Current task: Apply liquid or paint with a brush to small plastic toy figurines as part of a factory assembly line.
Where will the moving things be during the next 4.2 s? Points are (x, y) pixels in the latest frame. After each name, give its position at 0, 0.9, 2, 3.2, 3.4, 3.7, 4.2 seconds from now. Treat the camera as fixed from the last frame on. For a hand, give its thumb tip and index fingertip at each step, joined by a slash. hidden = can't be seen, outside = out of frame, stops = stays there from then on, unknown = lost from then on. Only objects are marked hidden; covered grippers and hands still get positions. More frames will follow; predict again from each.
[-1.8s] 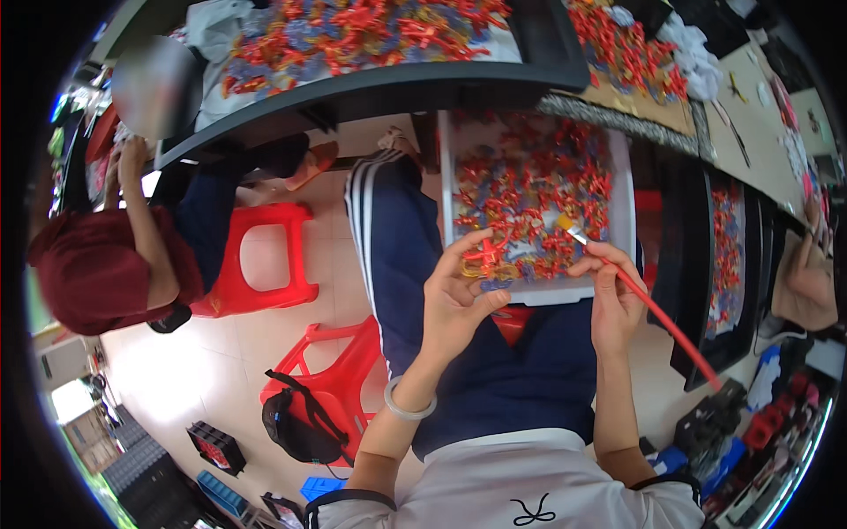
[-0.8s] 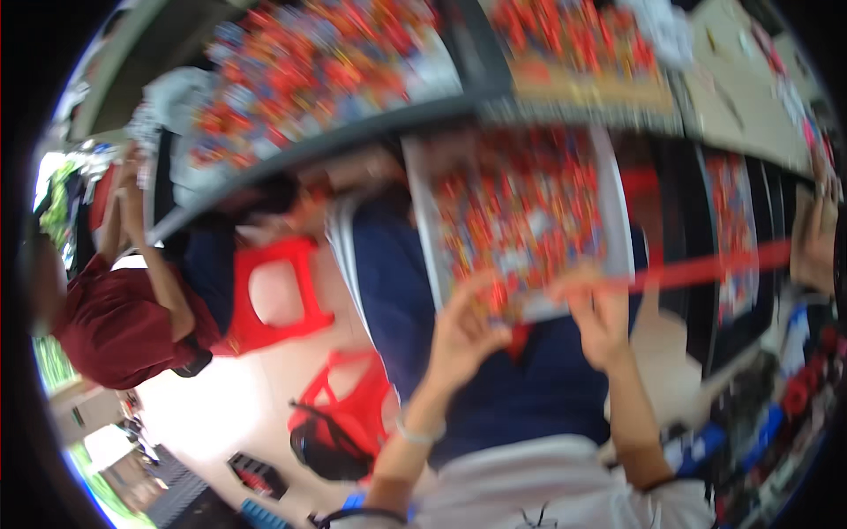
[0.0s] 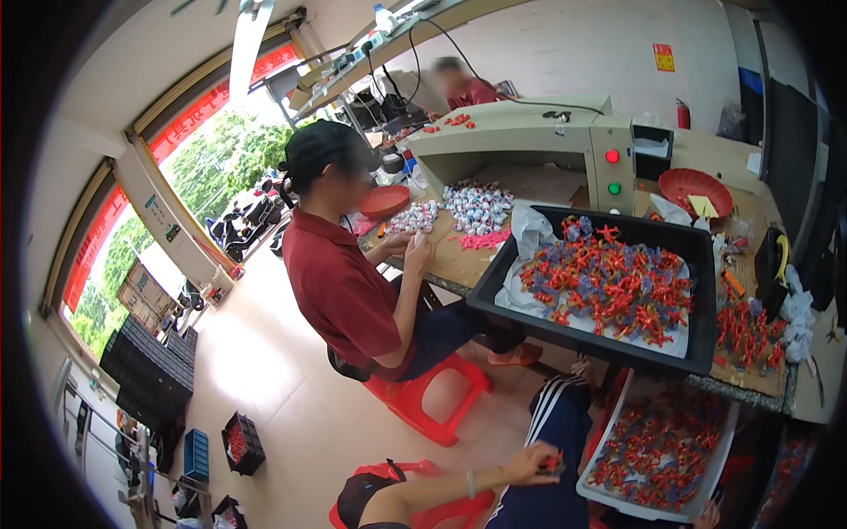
red-handled paintbrush: hidden (706, 498) hidden (706, 518) (718, 502) (705, 516) outside
red figurine with yellow and blue base: (552, 464) (571, 418) (586, 414) (620, 502) stops
left hand: (556, 480)/(556, 453) (581, 430)/(568, 403) (595, 425)/(586, 396) (619, 522)/(630, 486) (618, 519)/(629, 488) (620, 516)/(629, 486) (625, 522)/(635, 488)
right hand: (700, 519)/(700, 510) (718, 476)/(723, 470) (735, 465)/(734, 458) (659, 507)/(655, 507) (663, 500)/(658, 504) (652, 509)/(649, 512) (642, 516)/(639, 516)

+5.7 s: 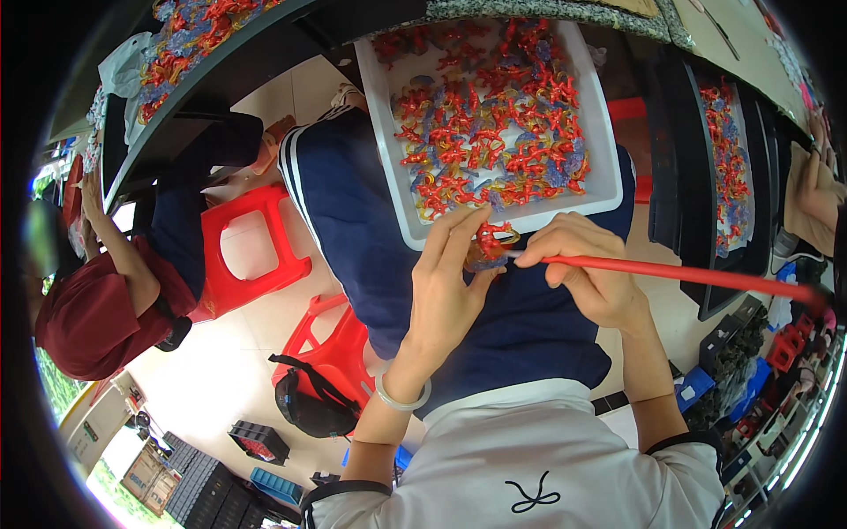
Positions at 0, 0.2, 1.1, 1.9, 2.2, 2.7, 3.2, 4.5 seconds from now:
red-handled paintbrush: (659, 270) (656, 270) (637, 291) (634, 258) (644, 283) (639, 292) (661, 248) (565, 284)
left hand: (493, 271)/(487, 210) (494, 268)/(492, 218) (486, 282)/(482, 235) (502, 268)/(482, 217) (499, 264)/(480, 220) (502, 272)/(481, 218) (505, 275)/(479, 219) (504, 263)/(485, 202)
right hand: (541, 271)/(542, 266) (550, 266)/(543, 254) (526, 274)/(530, 264) (580, 245)/(556, 217) (540, 270)/(529, 259) (542, 259)/(536, 251) (542, 259)/(536, 253) (515, 262)/(535, 260)

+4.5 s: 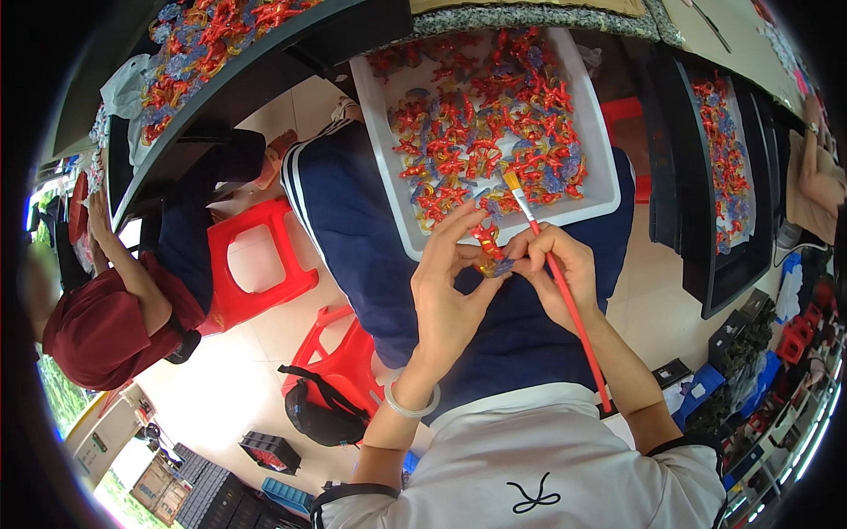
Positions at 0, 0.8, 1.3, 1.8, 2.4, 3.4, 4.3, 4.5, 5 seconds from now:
red-handled paintbrush: (562, 290) (635, 218) (655, 318) (620, 352) (651, 331) (650, 273) (648, 286) (648, 303) (602, 211)
red figurine with yellow and blue base: (491, 253) (485, 252) (479, 255) (478, 262) (482, 259) (486, 259) (484, 264) (483, 265) (458, 262)
left hand: (501, 271)/(480, 213) (512, 280)/(483, 212) (495, 273)/(485, 218) (487, 278)/(482, 224) (495, 284)/(485, 229) (508, 285)/(491, 231) (494, 280)/(494, 233) (488, 278)/(490, 233) (472, 280)/(469, 236)
right hand: (512, 270)/(531, 268) (557, 237)/(542, 235) (524, 285)/(526, 270) (500, 305)/(506, 283) (517, 294)/(523, 280) (554, 264)/(542, 265) (532, 274)/(528, 265) (525, 273)/(528, 271) (529, 257)/(534, 252)

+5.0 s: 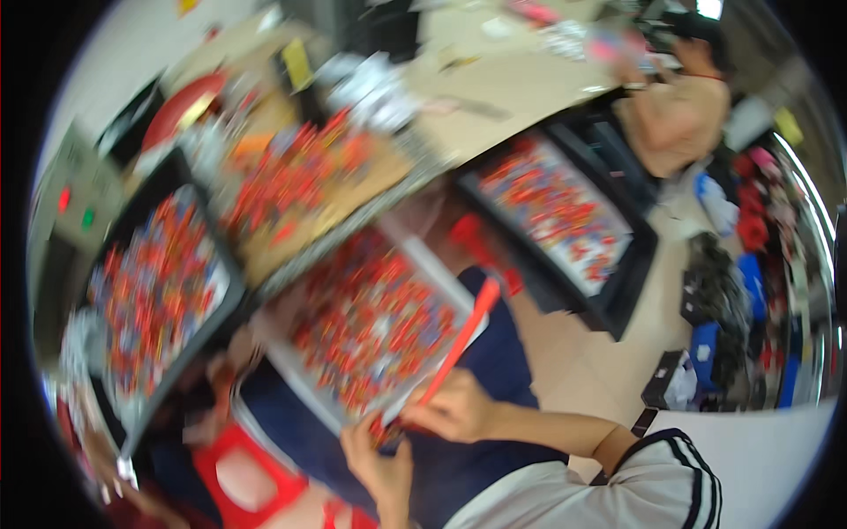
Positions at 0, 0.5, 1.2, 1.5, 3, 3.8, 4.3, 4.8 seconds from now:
red-handled paintbrush: (454, 354) (516, 396) (489, 412) (494, 410) (515, 342) (495, 329) (549, 329) (548, 361)
red figurine with yellow and blue base: (384, 431) (373, 417) hidden hidden (381, 390) (345, 402) hidden hidden
left hand: (403, 438)/(380, 412) (395, 416)/(366, 397) (396, 422)/(398, 402) (412, 420)/(398, 395) (402, 407)/(359, 367) (372, 420)/(326, 381) unknown
right hand: (414, 415)/(418, 409) (462, 368)/(454, 357) (426, 400)/(416, 375) (430, 400)/(418, 373) (452, 346)/(435, 332) (417, 385)/(418, 388) (491, 337)/(478, 344) (501, 346)/(490, 344)

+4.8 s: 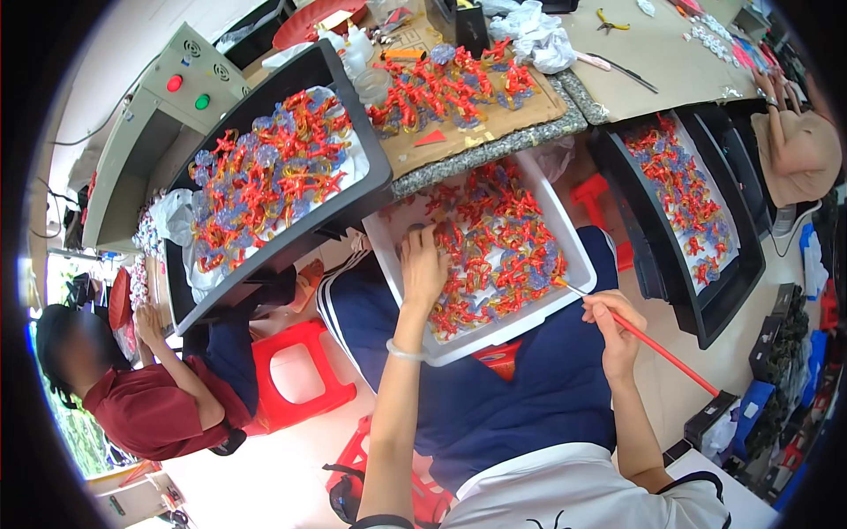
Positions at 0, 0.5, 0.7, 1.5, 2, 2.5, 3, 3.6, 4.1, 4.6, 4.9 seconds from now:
red-handled paintbrush: (638, 332) (630, 326) (620, 325) (567, 307) (566, 279) (539, 318) (541, 309) (517, 312) (701, 309) (661, 315) (599, 335)
red figurine with yellow and blue base: hidden hidden hidden (476, 343) (465, 341) (468, 342) (487, 339) (490, 341) (654, 262) hidden hidden
left hand: (445, 257)/(433, 227) (437, 249)/(429, 234) (442, 251)/(431, 233) (480, 358)/(483, 337) (472, 358)/(472, 338) (448, 356)/(484, 340) (459, 351)/(491, 337) (508, 362)/(478, 354) (498, 347)/(474, 318) (451, 278)/(439, 255) (465, 232)/(449, 224)
right hand: (601, 303)/(590, 299) (583, 302)/(573, 296) (571, 302)/(561, 297) (498, 334)/(494, 331) (487, 330)/(492, 330) (492, 314)/(485, 311) (488, 326)/(498, 310) (494, 325)/(502, 316) (662, 267)/(679, 269) (638, 279)/(645, 270) (563, 310)/(560, 304)

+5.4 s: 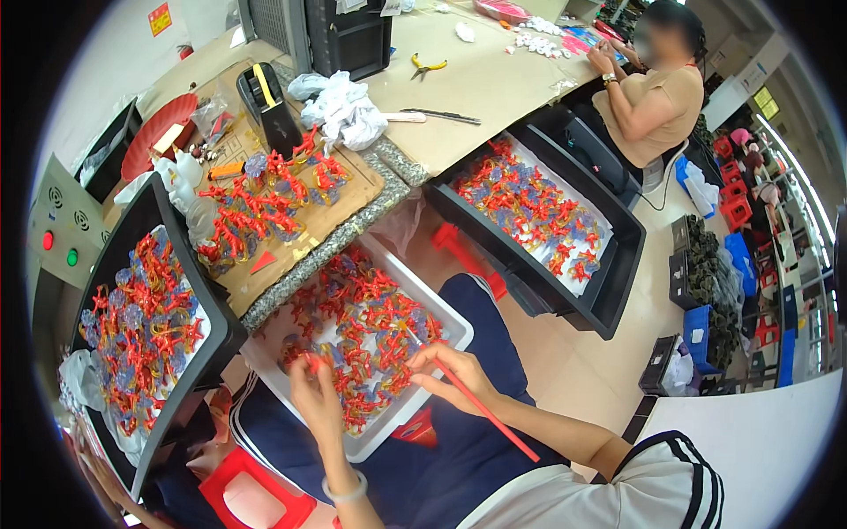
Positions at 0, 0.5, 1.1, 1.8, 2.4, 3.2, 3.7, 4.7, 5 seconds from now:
red-handled paintbrush: (470, 395) (434, 425) (427, 391) (438, 404) (439, 421) (450, 374) (423, 391) (459, 378) (464, 370)
red figurine with yellow and blue base: (312, 362) (366, 412) (360, 422) (374, 428) (374, 436) (373, 436) (387, 446) stops
left hand: (323, 367)/(317, 359) (368, 426)/(353, 402) (355, 438)/(352, 410) (363, 437)/(370, 414) (342, 436)/(366, 427) (379, 433)/(374, 431) (397, 439)/(389, 439) (393, 444)/(382, 444) (395, 446)/(387, 444)
right hand: (415, 383)/(415, 369) (390, 425)/(388, 414) (384, 411)/(375, 395) (377, 399)/(373, 393) (388, 426)/(396, 417) (390, 389)/(383, 381) (375, 421)/(380, 403) (407, 416)/(401, 419) (409, 410)/(402, 414)

